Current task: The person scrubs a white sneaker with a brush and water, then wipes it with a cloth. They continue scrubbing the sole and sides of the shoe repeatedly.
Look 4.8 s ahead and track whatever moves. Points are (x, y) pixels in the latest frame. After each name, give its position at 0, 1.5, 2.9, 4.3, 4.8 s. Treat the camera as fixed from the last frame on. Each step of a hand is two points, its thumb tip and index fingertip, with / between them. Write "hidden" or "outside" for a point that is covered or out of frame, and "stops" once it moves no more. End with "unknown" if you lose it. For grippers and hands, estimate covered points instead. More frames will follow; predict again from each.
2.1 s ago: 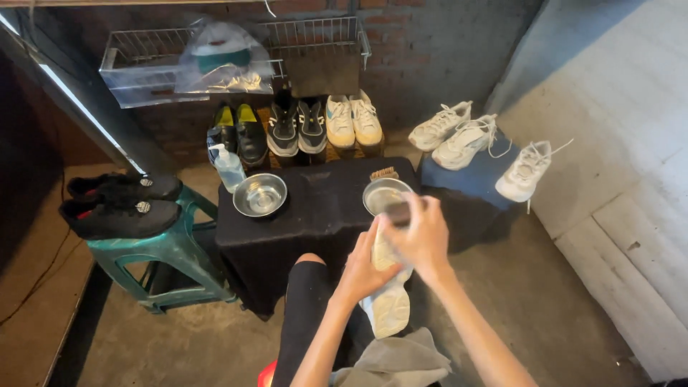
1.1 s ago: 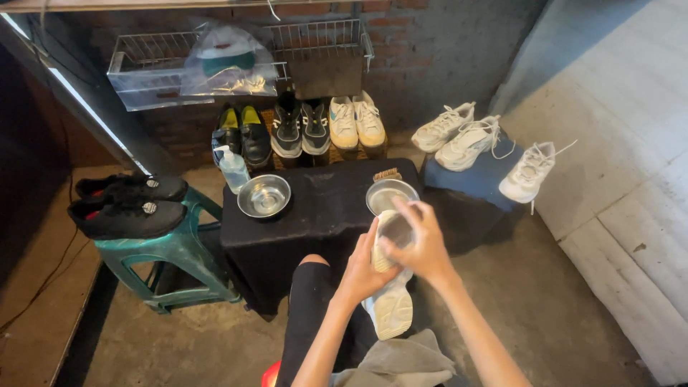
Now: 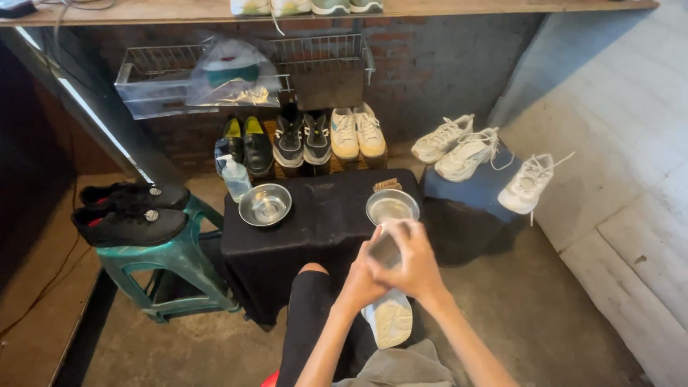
dark scrubbing brush: (385, 250) (393, 257) (402, 253) (403, 239) (401, 254)
right hand: (366, 265)/(382, 226) (372, 275)/(394, 235) (383, 266)/(411, 227) (384, 249)/(411, 217) (383, 267)/(401, 224)

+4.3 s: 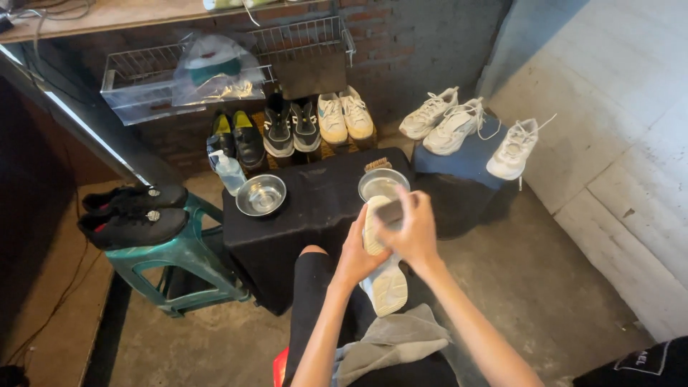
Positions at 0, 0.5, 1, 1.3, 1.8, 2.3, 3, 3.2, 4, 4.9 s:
dark scrubbing brush: (390, 212) (389, 226) (390, 229) (388, 218) (398, 193) (386, 190) (383, 187) (387, 188) (385, 212) (390, 232)
right hand: (373, 222)/(396, 190) (373, 240)/(387, 198) (372, 242)/(389, 199) (371, 231)/(389, 190) (378, 196)/(401, 173) (368, 201)/(377, 172) (369, 201)/(370, 173) (376, 185)/(379, 179) (370, 229)/(379, 187) (374, 253)/(389, 208)

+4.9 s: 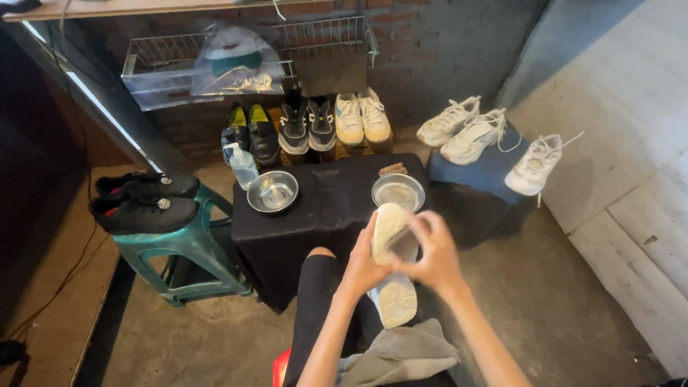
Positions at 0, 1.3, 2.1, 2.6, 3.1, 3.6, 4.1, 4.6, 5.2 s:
dark scrubbing brush: (404, 241) (426, 222) (393, 245) (410, 218) (402, 236) (392, 230) (409, 209) (410, 223) (396, 200)
left hand: (401, 265)/(375, 210) (405, 261)/(378, 209) (404, 262)/(379, 209) (410, 261)/(384, 209) (406, 262)/(382, 210) (411, 264)/(387, 214) (409, 264)/(385, 213) (408, 263)/(384, 212) (411, 267)/(387, 220)
right hand: (386, 262)/(405, 217) (408, 229)/(433, 199) (375, 269)/(385, 219) (392, 230)/(415, 195) (382, 253)/(397, 210) (374, 252)/(384, 206) (392, 220)/(415, 188) (391, 237)/(405, 199) (378, 215)/(389, 184)

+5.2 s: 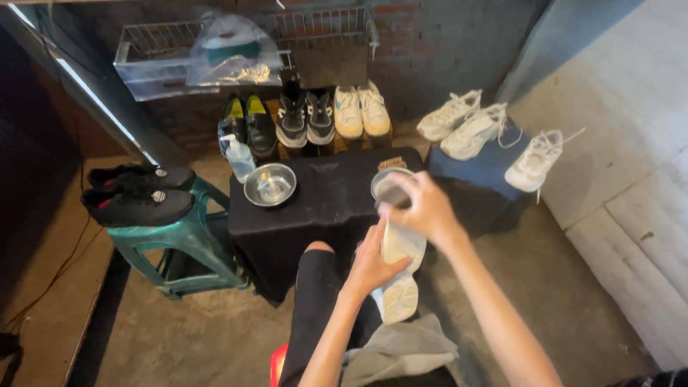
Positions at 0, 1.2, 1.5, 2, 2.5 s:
dark scrubbing brush: (396, 196) (415, 214) (413, 226) (398, 246) (390, 254)
left hand: (409, 264)/(385, 216) (405, 262)/(380, 207) (404, 258)/(378, 207) (400, 264)/(374, 202) (397, 275)/(376, 215)
right hand: (377, 211)/(388, 179) (400, 225)/(420, 189) (396, 235)/(419, 202) (377, 261)/(399, 220) (370, 276)/(386, 230)

